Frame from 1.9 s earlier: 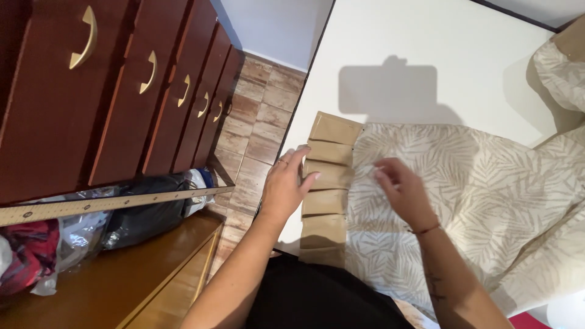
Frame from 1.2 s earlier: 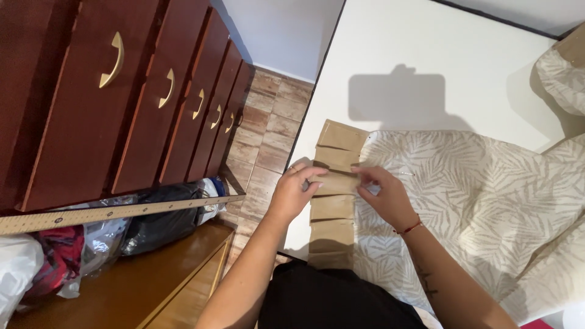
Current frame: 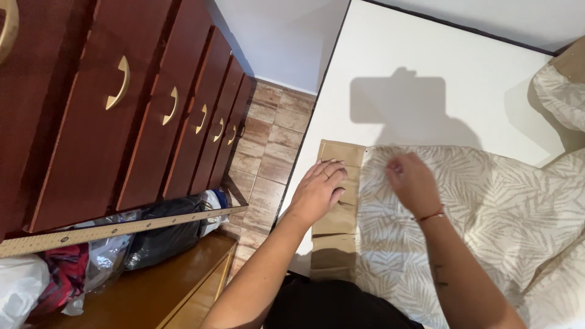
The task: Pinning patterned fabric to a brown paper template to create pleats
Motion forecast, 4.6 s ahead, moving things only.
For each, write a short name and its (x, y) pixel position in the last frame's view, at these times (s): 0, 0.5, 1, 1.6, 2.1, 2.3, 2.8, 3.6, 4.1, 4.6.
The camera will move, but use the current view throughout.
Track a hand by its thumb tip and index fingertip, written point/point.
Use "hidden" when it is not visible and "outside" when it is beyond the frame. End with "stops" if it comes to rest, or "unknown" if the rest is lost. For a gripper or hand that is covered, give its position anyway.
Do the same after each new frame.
dark-headed sewing pin: (389, 166) hidden hidden (402, 167) stops
left hand: (344, 191)/(344, 177) (325, 180)/(315, 159) (328, 188)/(312, 166) (319, 176)/(329, 161) (327, 187)/(335, 172) (330, 191)/(336, 171) (326, 197)/(326, 186) (325, 193)/(317, 189) (323, 189)/(319, 189) (323, 185)/(314, 190)
right hand: (386, 173)/(390, 168) (362, 187)/(363, 177) (355, 181)/(366, 168) (364, 177)/(375, 160) (350, 192)/(352, 164) (347, 191)/(342, 175) (350, 190)/(347, 186) (350, 186)/(359, 195) (350, 193)/(357, 195) (349, 189)/(360, 192)

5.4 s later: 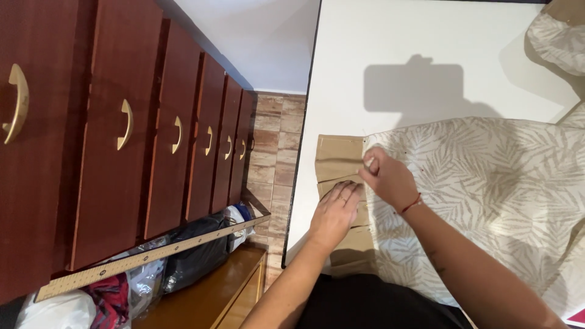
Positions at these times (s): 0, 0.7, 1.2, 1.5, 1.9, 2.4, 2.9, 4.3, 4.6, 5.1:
small sewing pin: (423, 170) (422, 170) (421, 170) (410, 171) (367, 177) (363, 177) (362, 178) (356, 185) stops
left hand: (355, 202)/(361, 189) (355, 206)/(361, 190) (357, 208)/(360, 191) (357, 208)/(358, 190) (359, 208)/(358, 191) (359, 206)/(361, 189) (356, 206)/(352, 193) (338, 180)/(332, 170) (330, 173)/(322, 153) (328, 173)/(328, 152)
right hand: (358, 172)/(366, 164) (368, 150)/(367, 131) (389, 160)/(383, 147) (391, 175)/(384, 166) (376, 180)/(370, 178) (375, 180)/(368, 180) (370, 179)/(365, 179) (378, 173)/(376, 162) (360, 157)/(364, 141) (362, 155)/(362, 148)

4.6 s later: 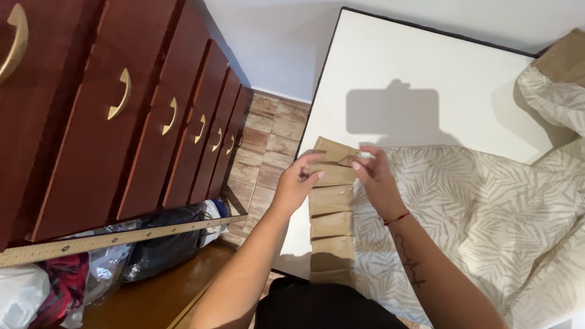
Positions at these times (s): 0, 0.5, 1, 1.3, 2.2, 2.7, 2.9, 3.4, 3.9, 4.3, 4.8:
brown pleated strip: (332, 210) (331, 209) (332, 209) (332, 209) (333, 210) (333, 209) (332, 211) (332, 210) (332, 210) (331, 212) (334, 196)
leaf-patterned fabric: (466, 229) (462, 227) (462, 227) (462, 227) (462, 227) (462, 227) (459, 224) (458, 216) (462, 221) stops
dark-headed sewing pin: (362, 152) (362, 152) (362, 152) (362, 152) (362, 152) (362, 152) (362, 152) (362, 152) (357, 152) (401, 131) (421, 102)
left hand: (326, 175)/(321, 155) (325, 174)/(328, 154) (323, 172)/(325, 162) (325, 168)/(322, 162) (327, 165)/(321, 161) (328, 160)/(330, 151) (345, 174)/(348, 169) (349, 183)/(351, 165) (346, 186)/(350, 166) (344, 167)/(346, 156) (338, 122)/(334, 111)
right hand: (358, 164)/(363, 149) (360, 162)/(360, 157) (343, 173)/(347, 157) (343, 174)/(346, 158) (351, 165)/(356, 172) (348, 166)/(354, 166) (353, 161)/(359, 156) (357, 143)/(361, 138) (358, 156)/(362, 151) (400, 139)/(407, 134) (400, 154)/(404, 144)

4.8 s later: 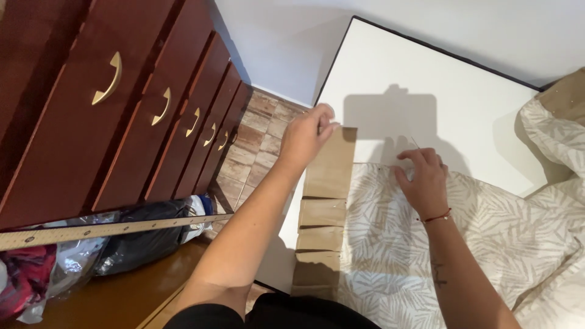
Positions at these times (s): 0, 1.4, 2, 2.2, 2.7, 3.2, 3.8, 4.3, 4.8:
brown pleated strip: (324, 208) (321, 221) (321, 222) stops
left hand: (335, 132)/(332, 120) (313, 184)/(309, 179) (311, 181)/(308, 178) (312, 180)/(309, 177) (312, 178)/(309, 177) (313, 182)/(310, 180) (311, 182)/(308, 182) (311, 178)/(308, 178) (316, 183)/(309, 176)
right hand: (394, 170)/(399, 161) (342, 183)/(340, 181) (343, 182)/(348, 187) (343, 182)/(348, 187) (340, 182)/(348, 187) (351, 171)/(352, 168) (340, 177)/(352, 168) (343, 175)/(340, 172) (338, 178)/(341, 175)

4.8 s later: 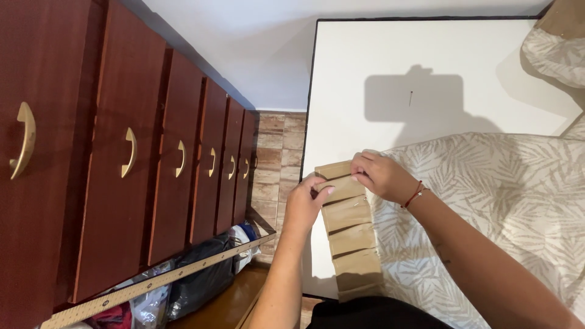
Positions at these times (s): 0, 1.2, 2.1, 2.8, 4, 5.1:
left hand: (333, 189)/(325, 184) (357, 201)/(360, 186) (367, 203)/(362, 182) stops
right hand: (354, 178)/(356, 173) (360, 172)/(359, 165) (390, 168)/(393, 162) (389, 170)/(390, 165) (358, 164)/(357, 159) (387, 173)/(388, 168)

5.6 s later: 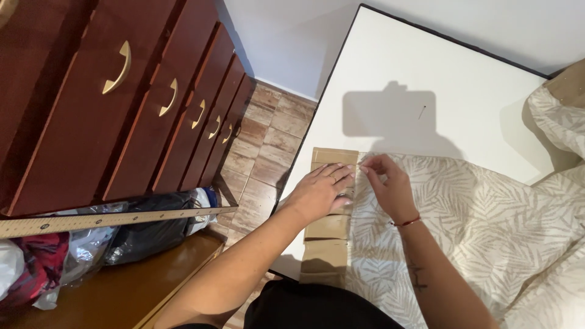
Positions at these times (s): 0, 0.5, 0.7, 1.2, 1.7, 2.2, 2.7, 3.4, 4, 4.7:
left hand: (349, 202)/(351, 178) (349, 199)/(352, 180) (348, 197)/(351, 181) (347, 198)/(350, 178) (343, 193)/(340, 183) (342, 195)/(339, 183) (340, 202)/(343, 185) (349, 195)/(349, 181) (356, 157)/(353, 147) (356, 151)/(355, 149)
right hand: (362, 169)/(364, 165) (360, 171)/(362, 170) (365, 173)/(364, 170) (367, 172)/(360, 170) (363, 175)/(358, 175) (359, 178)/(356, 177) (357, 178)/(358, 176) (375, 176)/(371, 166) (419, 111)/(429, 109) (422, 114)/(424, 111)

